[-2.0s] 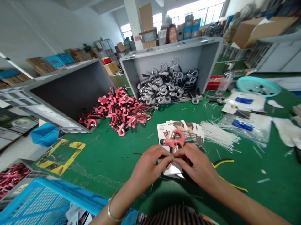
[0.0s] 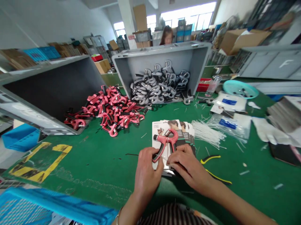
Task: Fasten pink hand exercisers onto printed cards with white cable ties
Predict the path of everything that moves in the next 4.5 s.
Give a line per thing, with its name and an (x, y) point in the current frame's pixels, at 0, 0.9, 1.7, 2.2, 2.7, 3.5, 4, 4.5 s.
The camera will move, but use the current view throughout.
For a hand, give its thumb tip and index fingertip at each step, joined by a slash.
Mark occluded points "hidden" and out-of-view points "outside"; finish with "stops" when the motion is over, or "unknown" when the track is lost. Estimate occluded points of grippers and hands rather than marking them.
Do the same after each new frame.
pink hand exerciser: (167, 142) (170, 142) (169, 143) (170, 142) (150, 130) (149, 133) (120, 149) (89, 167)
printed backing card: (167, 148) (170, 147) (168, 149) (168, 148) (146, 134) (140, 132) (116, 149) (92, 164)
yellow and black cutting pliers: (210, 167) (234, 160) (180, 140) (186, 151) (170, 173) (165, 170) (219, 189) (205, 178)
left hand: (159, 158)/(160, 152) (163, 156)/(162, 145) (162, 157)/(161, 146) (160, 157)/(160, 146) (147, 151)/(139, 137) (145, 160)/(135, 147) unknown
right hand: (176, 164)/(173, 165) (228, 166)/(217, 164) (191, 131)/(171, 131) (198, 149)/(188, 146) (164, 193)/(158, 170) (159, 184)/(156, 172) (211, 190)/(204, 176) (211, 140)/(208, 140)

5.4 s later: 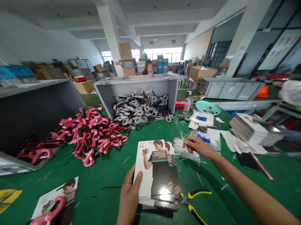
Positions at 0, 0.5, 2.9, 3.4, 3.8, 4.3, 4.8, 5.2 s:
printed backing card: (153, 170) (148, 184) (117, 184) (114, 184) (116, 180) (125, 176) (140, 170) (145, 169)
white cable tie: (183, 142) (156, 165) (126, 168) (126, 171) hidden hidden hidden hidden
left hand: (141, 172)/(138, 164) (150, 178)/(156, 170) (129, 183)/(127, 178) unknown
right hand: (185, 140)/(184, 146) (160, 168)/(162, 171) (128, 169)/(129, 171) (132, 169)/(125, 175) (127, 174)/(128, 174) (172, 149)/(170, 148) (179, 152)/(180, 154) (191, 139)/(189, 137)

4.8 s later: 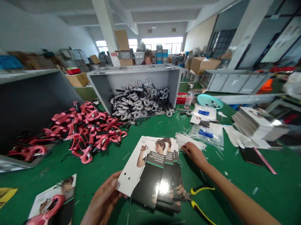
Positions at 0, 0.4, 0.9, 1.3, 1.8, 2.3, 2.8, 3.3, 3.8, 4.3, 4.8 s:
printed backing card: (142, 171) (146, 168) (141, 175) (145, 170) (142, 170) (149, 178) (138, 177) (140, 177) (141, 175) (144, 177) (144, 179)
white cable tie: hidden hidden hidden hidden (189, 145) (163, 131) (132, 155) (131, 158) (131, 162) (131, 158) hidden
left hand: (122, 177)/(128, 170) (131, 179)/(131, 170) (122, 183)/(123, 174) (127, 181)/(126, 170) (122, 175)/(122, 166) (117, 169)/(122, 163) (119, 165)/(125, 160) (121, 164)/(127, 159) (119, 162)/(126, 159) (116, 164)/(124, 162) (126, 186)/(130, 184)
right hand: (182, 148)/(182, 150) (196, 134)/(193, 133) (189, 155)/(185, 152) (179, 154)/(179, 151) (188, 143)/(188, 144) (159, 133)/(161, 132) (129, 155)/(129, 152) (132, 159)/(127, 158) (133, 161)/(129, 160) (130, 158)/(129, 160) (132, 158)/(130, 160)

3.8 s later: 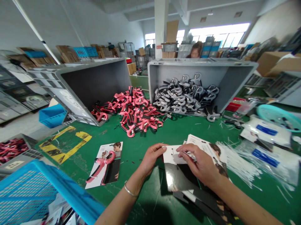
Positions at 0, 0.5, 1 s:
left hand: (166, 148)/(170, 147) (160, 149)/(165, 150) (166, 171)/(169, 171)
right hand: (183, 153)/(180, 151) (178, 148)/(176, 150) (179, 149)/(176, 150)

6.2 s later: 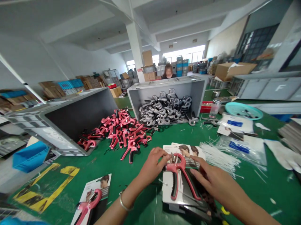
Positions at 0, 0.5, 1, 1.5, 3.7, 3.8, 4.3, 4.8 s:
printed backing card: (180, 176) (180, 176) (180, 176) (180, 176) (184, 176) (184, 177) stops
pink hand exerciser: (178, 170) (181, 171) (179, 171) (179, 171) (183, 169) (183, 168) (184, 170) (185, 170)
left hand: (170, 156)/(172, 158) (178, 161)/(181, 162) (178, 163)/(181, 163) (178, 165)/(182, 165) (181, 189)/(178, 182) (179, 186)/(178, 181) (178, 191)/(179, 189) (187, 191)/(189, 191)
right hand: (191, 171)/(186, 159) (180, 166)/(179, 171) (179, 171)/(177, 175) (180, 169)/(178, 174) (189, 204)/(189, 204) (191, 196)/(187, 198) (198, 194)/(193, 191) (200, 202)/(199, 201)

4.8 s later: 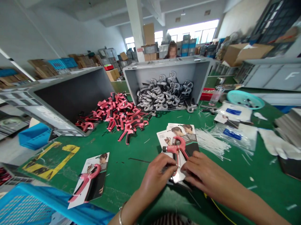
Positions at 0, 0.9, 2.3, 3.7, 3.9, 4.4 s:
pink hand exerciser: (176, 150) (177, 150) (177, 151) (170, 149) stops
left hand: (176, 168)/(177, 168) (173, 162)/(174, 163) (176, 169)/(180, 164) (163, 159)/(165, 156) (165, 157)/(166, 157) (166, 155)/(166, 154)
right hand: (186, 176)/(186, 176) (180, 161)/(181, 164) (181, 162)/(182, 164) (164, 154)/(165, 159) (164, 153)/(164, 158) (170, 153)/(168, 157)

